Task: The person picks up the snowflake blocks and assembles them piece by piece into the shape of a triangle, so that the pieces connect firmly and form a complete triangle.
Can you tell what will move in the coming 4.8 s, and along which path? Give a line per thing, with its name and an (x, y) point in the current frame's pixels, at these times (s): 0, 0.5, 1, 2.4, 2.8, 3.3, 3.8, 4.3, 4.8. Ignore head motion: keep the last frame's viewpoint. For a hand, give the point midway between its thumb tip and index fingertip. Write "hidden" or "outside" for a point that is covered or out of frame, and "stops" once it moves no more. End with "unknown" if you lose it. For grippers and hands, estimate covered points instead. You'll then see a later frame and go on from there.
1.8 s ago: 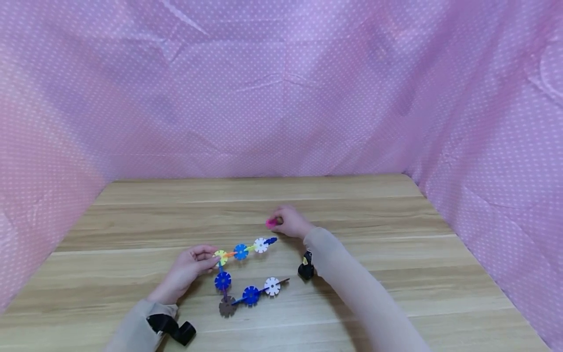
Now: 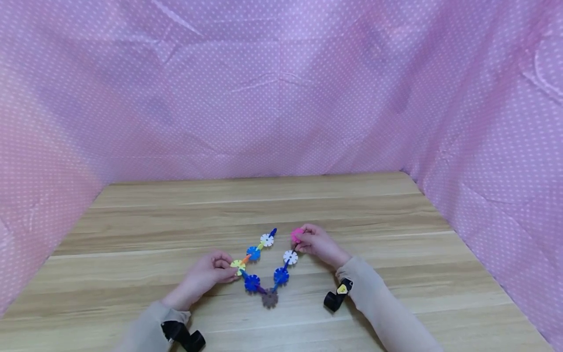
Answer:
pink snowflake block: (297, 236) (299, 230) (297, 228) (284, 234) (284, 234) (284, 236) (279, 228) (271, 232) (270, 234)
multicolored chain of snowflake blocks: (252, 284) (281, 290) (276, 287) (277, 299) (278, 302) (271, 301) (278, 291) (283, 290) (284, 292)
left hand: (232, 272) (251, 270) (270, 237) (277, 246) (277, 248) (276, 246) (274, 240) (266, 244) (266, 232)
right hand: (292, 239) (295, 229) (294, 228) (282, 235) (282, 234) (282, 235) (285, 237) (285, 242) (283, 244)

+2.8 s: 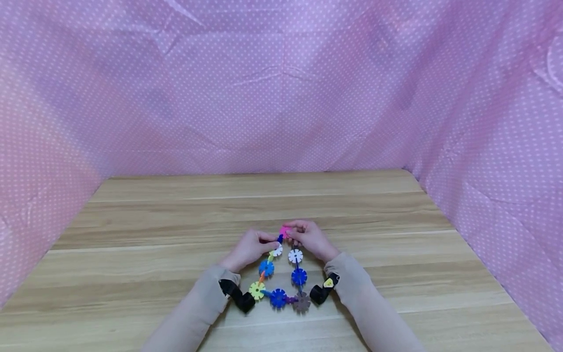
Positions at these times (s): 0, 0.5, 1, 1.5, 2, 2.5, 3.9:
pink snowflake block: (285, 232) (286, 233) (281, 226) (272, 229) (270, 231) (277, 233) (278, 235)
multicolored chain of snowflake blocks: (279, 299) (271, 298) (278, 288) (284, 288) (284, 290) (283, 294) (285, 297)
left hand: (278, 245) (277, 244) (275, 237) (267, 241) (267, 230) (274, 233) (274, 238)
right hand: (283, 232) (283, 232) (287, 235) (287, 239) (285, 241) (280, 246) (279, 246)

